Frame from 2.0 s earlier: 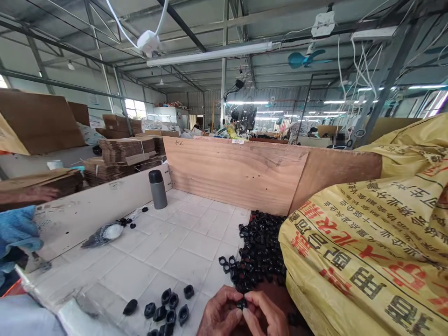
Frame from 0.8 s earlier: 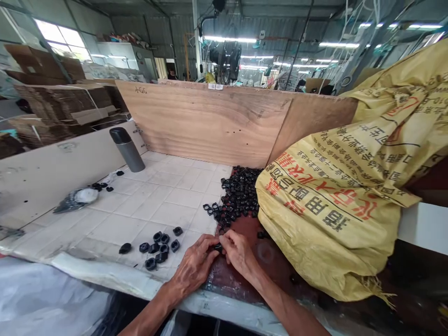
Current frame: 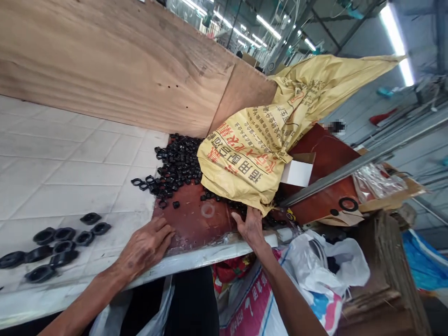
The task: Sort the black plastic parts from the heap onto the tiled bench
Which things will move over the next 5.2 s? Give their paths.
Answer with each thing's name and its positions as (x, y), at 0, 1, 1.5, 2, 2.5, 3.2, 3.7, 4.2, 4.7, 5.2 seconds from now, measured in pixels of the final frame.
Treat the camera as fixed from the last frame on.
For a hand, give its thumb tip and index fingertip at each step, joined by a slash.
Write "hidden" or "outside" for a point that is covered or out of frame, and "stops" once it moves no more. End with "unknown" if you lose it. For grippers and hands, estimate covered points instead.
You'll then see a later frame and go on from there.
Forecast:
black plastic ring part: hidden hidden hidden hidden hidden hidden hidden hidden (79, 220) (64, 219)
left hand: (174, 232)/(175, 236) (183, 238)/(184, 217) (189, 238)/(182, 211) (196, 234)/(185, 205) (195, 235)/(183, 207) (167, 212)/(168, 209) (167, 192)/(164, 183) (137, 223)/(143, 213) (127, 221)/(134, 208) (168, 228)/(168, 217)

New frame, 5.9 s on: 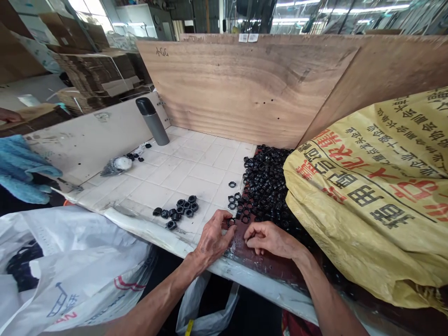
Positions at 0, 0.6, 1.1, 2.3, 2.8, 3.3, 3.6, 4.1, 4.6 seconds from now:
black plastic ring part: (231, 221) (237, 223) (239, 220) (237, 223) (236, 223) (236, 223) (238, 220) (238, 223) (232, 285)
right hand: (248, 245)/(247, 242) (243, 226)/(240, 220) (240, 225)/(241, 218) (241, 225)/(238, 221) (240, 221)/(243, 229) (238, 225)/(245, 232) (243, 224)/(243, 228) (241, 226)/(240, 225) (258, 214)/(261, 219)

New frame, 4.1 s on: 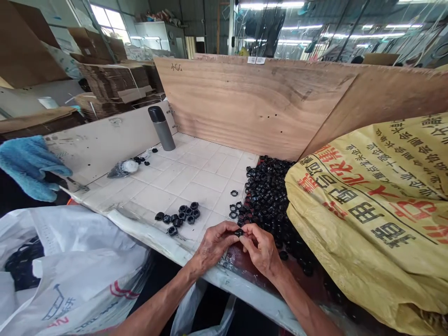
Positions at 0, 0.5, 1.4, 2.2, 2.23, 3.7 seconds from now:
black plastic ring part: (239, 232) (231, 298) hidden hidden hidden hidden
left hand: (238, 237)/(240, 230) (239, 266)/(235, 266) (234, 229)/(237, 224) (235, 231)/(239, 223) (236, 231)/(240, 224) (241, 232)/(238, 228)
right hand: (242, 236)/(241, 235) (260, 225)/(262, 231) (266, 229)/(262, 228) (254, 232)/(248, 226) (254, 231)/(248, 224) (244, 233)/(243, 226)

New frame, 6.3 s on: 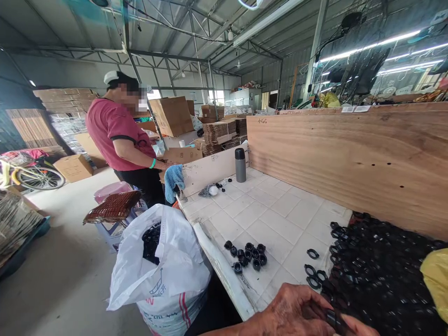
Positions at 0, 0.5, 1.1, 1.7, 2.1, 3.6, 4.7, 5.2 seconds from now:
black plastic ring part: (334, 319) (335, 320) (335, 318) outside hidden (275, 280) stops
black plastic ring part: hidden hidden hidden outside outside (343, 328) (340, 324) (341, 330)
left hand: outside/(334, 315) outside/(335, 316) (335, 335)/(344, 317) outside (285, 298)/(287, 281) outside/(338, 324) (338, 335)/(333, 320) outside/(336, 324)

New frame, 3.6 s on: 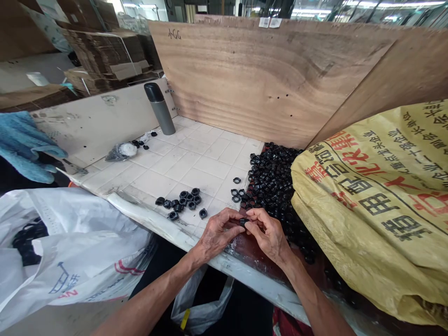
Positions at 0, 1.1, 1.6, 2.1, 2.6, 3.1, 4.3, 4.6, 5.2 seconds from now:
black plastic ring part: (244, 221) (241, 220) (242, 223) (241, 220) (238, 217) (240, 218) (243, 223) (226, 225) hidden
left hand: (243, 229)/(244, 219) (243, 225)/(242, 218) (243, 227)/(243, 219) (241, 225)/(242, 216) (241, 222)/(238, 214) (242, 223)/(241, 215) (240, 227)/(242, 220) (223, 226)/(230, 221) (250, 215)/(252, 216)
right hand: (248, 222)/(246, 216) (247, 223)/(244, 220) (250, 218)/(250, 232) (244, 223)/(243, 218) (246, 222)/(250, 236) (245, 221)/(245, 227) (243, 223)/(242, 224) (255, 223)/(256, 224) (269, 243)/(268, 241)

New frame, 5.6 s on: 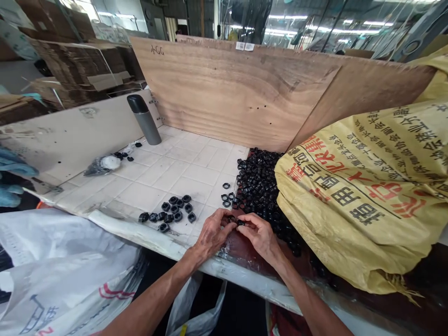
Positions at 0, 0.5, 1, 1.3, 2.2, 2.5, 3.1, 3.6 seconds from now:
left hand: (235, 224)/(234, 216) (239, 225)/(238, 214) (241, 227)/(241, 218) (243, 229)/(244, 220) (239, 224)/(240, 216) (240, 223)/(240, 215) (241, 226)/(242, 217) (240, 230)/(240, 223)
right hand: (241, 227)/(238, 221) (242, 224)/(242, 219) (243, 222)/(242, 221) (245, 219)/(245, 233) (245, 222)/(246, 237) (243, 223)/(245, 230) (244, 222)/(243, 224) (241, 228)/(240, 228)

